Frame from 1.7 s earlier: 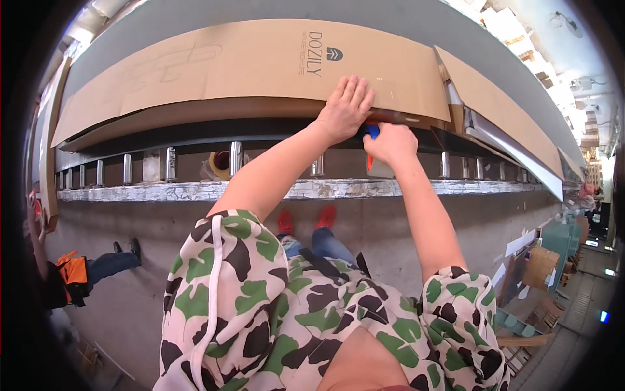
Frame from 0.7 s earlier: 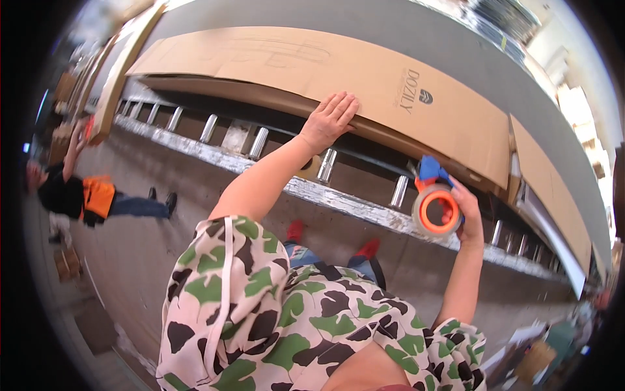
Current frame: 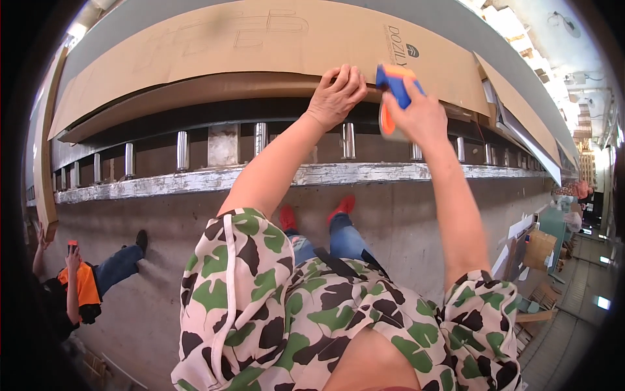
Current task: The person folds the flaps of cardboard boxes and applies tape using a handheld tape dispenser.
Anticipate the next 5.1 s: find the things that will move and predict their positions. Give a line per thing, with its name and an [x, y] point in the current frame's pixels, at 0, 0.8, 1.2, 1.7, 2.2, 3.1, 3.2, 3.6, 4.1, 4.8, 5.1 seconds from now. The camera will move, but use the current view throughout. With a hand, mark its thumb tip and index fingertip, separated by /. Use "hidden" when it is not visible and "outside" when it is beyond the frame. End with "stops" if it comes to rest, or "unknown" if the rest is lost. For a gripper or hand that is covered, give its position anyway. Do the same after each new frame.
long DOZILY cardboard box: [269, 51] [269, 51] [269, 51] [212, 50] [211, 53] [185, 65] [182, 66] [187, 83] [197, 68] [150, 66] [150, 66]
blue and orange tape dispenser: [395, 98] [442, 82] [407, 49] [373, 34] [373, 34] [373, 34] [373, 34] [373, 34] [373, 34] [178, 119] [161, 80]
left hand: [351, 93]/[362, 78] [377, 99]/[387, 60] [255, 109]/[239, 91] [187, 94]/[167, 90] [196, 94]/[183, 54] [192, 103]/[186, 71] [189, 102]/[183, 72] [179, 116]/[176, 86] [181, 115]/[182, 81] [190, 97]/[181, 67] [169, 102]/[167, 80]
right hand: [385, 103]/[404, 88] [451, 75]/[436, 72] [398, 34]/[407, 14] [246, 100]/[218, 57] [235, 94]/[211, 59] [199, 20]/[217, 0] [197, 17]/[216, 4] [201, 27]/[212, 17] [324, 11]/outside [190, 103]/[202, 92] [154, 57]/[193, 46]

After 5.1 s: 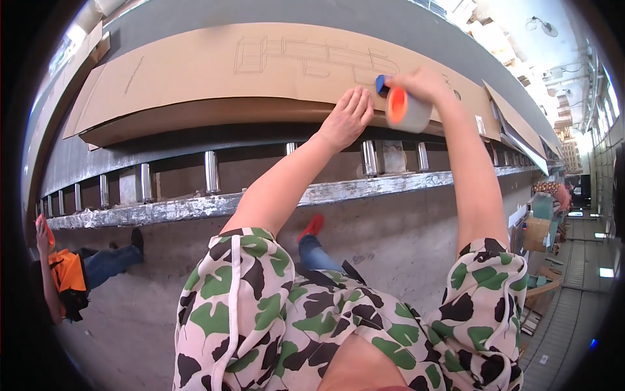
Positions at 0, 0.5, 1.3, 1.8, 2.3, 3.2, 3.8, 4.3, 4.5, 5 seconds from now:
long DOZILY cardboard box: [293, 73] [293, 73] [293, 73] [293, 73] [293, 73] [221, 77] [211, 82] [206, 79] [197, 78] [130, 96]
blue and orange tape dispenser: [402, 104] [374, 161] [403, 166] [324, 150] [329, 68] [240, 66] [240, 66] [267, 71] [270, 73] [126, 90]
left hand: [360, 118]/[367, 99] [348, 118]/[355, 102] [361, 110]/[368, 88] [234, 123]/[227, 88] [167, 139]/[150, 121] [168, 126]/[169, 82] [161, 126]/[163, 88] [159, 130]/[160, 97] [159, 128]/[159, 95] [157, 121]/[156, 96]
right hand: [389, 80]/[404, 83] [362, 163]/[382, 148] [412, 155]/[406, 142] [350, 130]/[339, 117] [328, 52]/[345, 36] [201, 124]/[183, 90] [170, 92]/[177, 65] [276, 65]/[305, 68] [282, 77]/[296, 88] [135, 68]/[162, 65]

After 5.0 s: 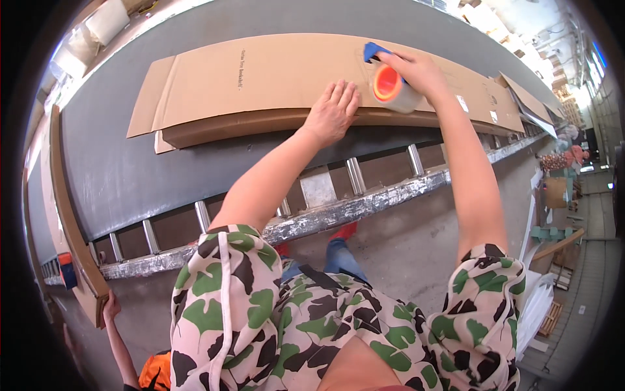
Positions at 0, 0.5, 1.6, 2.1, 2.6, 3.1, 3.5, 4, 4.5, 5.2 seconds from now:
long DOZILY cardboard box: [347, 78] [347, 78] [347, 78] [347, 78] [347, 78] [347, 78] [259, 96] [246, 149] [251, 177] [201, 177]
blue and orange tape dispenser: [391, 80] [365, 152] [307, 183] [225, 132] [243, 164] [308, 80] [270, 76] [293, 120] [295, 137] [238, 317]
left hand: [355, 116]/[357, 91] [340, 120]/[345, 102] [227, 130]/[219, 102] [225, 134]/[231, 115] [231, 132]/[229, 115] [243, 137]/[225, 109] [132, 134]/[135, 140] [156, 227]/[157, 229] [202, 270]/[173, 241] [185, 262]/[177, 247]
right hand: [389, 62]/[391, 66] [358, 155]/[372, 143] [312, 174]/[315, 149] [233, 126]/[263, 107] [237, 144]/[258, 144] [333, 70]/[321, 69] [295, 64]/[293, 68] [310, 97]/[304, 99] [318, 120]/[310, 110] [266, 310]/[258, 293]

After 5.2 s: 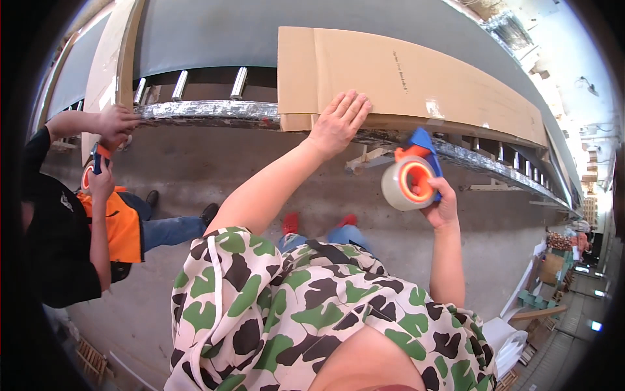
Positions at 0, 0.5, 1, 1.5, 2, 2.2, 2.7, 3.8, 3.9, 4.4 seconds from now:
long DOZILY cardboard box: [435, 96] [435, 96] [435, 96] [435, 96] [435, 96] [435, 96] [435, 96] [435, 96] [435, 96] [402, 66]
blue and orange tape dispenser: [413, 176] [396, 93] [421, 62] [421, 62] [364, 106] [258, 95] [281, 172] [471, 157] [461, 162] [432, 117]
left hand: [353, 123]/[367, 104] [333, 123]/[344, 101] [320, 121]/[327, 106] [305, 120]/[312, 103] [303, 118]/[310, 99] [301, 118]/[308, 98] [288, 123]/[291, 103] [371, 132]/[394, 149] [381, 137]/[393, 147] [244, 102]/[239, 108]
right hand: [433, 179]/[420, 170] [421, 80]/[411, 78] [417, 17]/outside [414, 53]/[430, 43] [396, 103]/[394, 100] [329, 62]/[327, 65] [313, 173]/[333, 145] [448, 167]/[430, 130] [439, 170]/[429, 141] [427, 133]/[411, 108]

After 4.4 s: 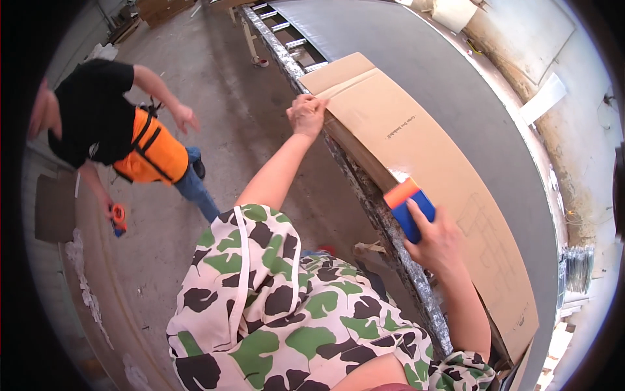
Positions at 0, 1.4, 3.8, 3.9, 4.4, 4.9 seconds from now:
long DOZILY cardboard box: [449, 186] [438, 166] [376, 110] [361, 92] [361, 82] [359, 79]
blue and orange tape dispenser: [410, 208] [469, 278] [440, 190] stops
left hand: [327, 103]/[322, 104] [431, 141]/[394, 126] [315, 80]/[305, 77] [317, 71]/[296, 74] [325, 42]/[304, 47] [301, 44]/[307, 48]
right hand: [410, 242]/[414, 205] [462, 290]/[474, 262] [492, 189]/[494, 187] [498, 187]/[498, 195] [489, 189]/[487, 206] [403, 145]/[409, 169]

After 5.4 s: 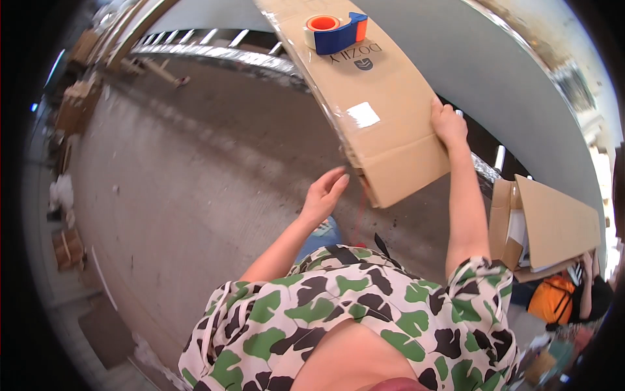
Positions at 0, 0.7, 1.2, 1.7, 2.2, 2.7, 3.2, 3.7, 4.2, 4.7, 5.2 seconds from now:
long DOZILY cardboard box: [352, 73] [305, 81] [281, 50] [265, 20] [261, 9] [249, 13] [248, 23] [253, 19] [249, 19] [236, 27] [225, 26]
blue and orange tape dispenser: [334, 33] [334, 33] [334, 33] [334, 33] [272, 8] [308, 34] [272, 65] [280, 132] [321, 98] [278, 110] [180, 105]
left hand: [342, 179]/[341, 170] [308, 183]/[307, 143] [276, 120]/[271, 78] [287, 110]/[276, 75] [282, 118]/[278, 79] [275, 115]/[274, 77] [264, 108]/[260, 72] [268, 108]/[280, 71] [256, 104]/[263, 77] [245, 86]/[261, 73] [233, 100]/[265, 70]
right hand: [435, 102]/[443, 117] [363, 170]/[334, 130] [330, 108]/[299, 74] [321, 105]/[305, 90] [268, 7]/[273, 38] [303, 30]/[310, 33] [253, 67]/[280, 58] [278, 122]/[299, 122] [336, 91]/[331, 96] [294, 115]/[297, 112] [193, 105]/[205, 104]

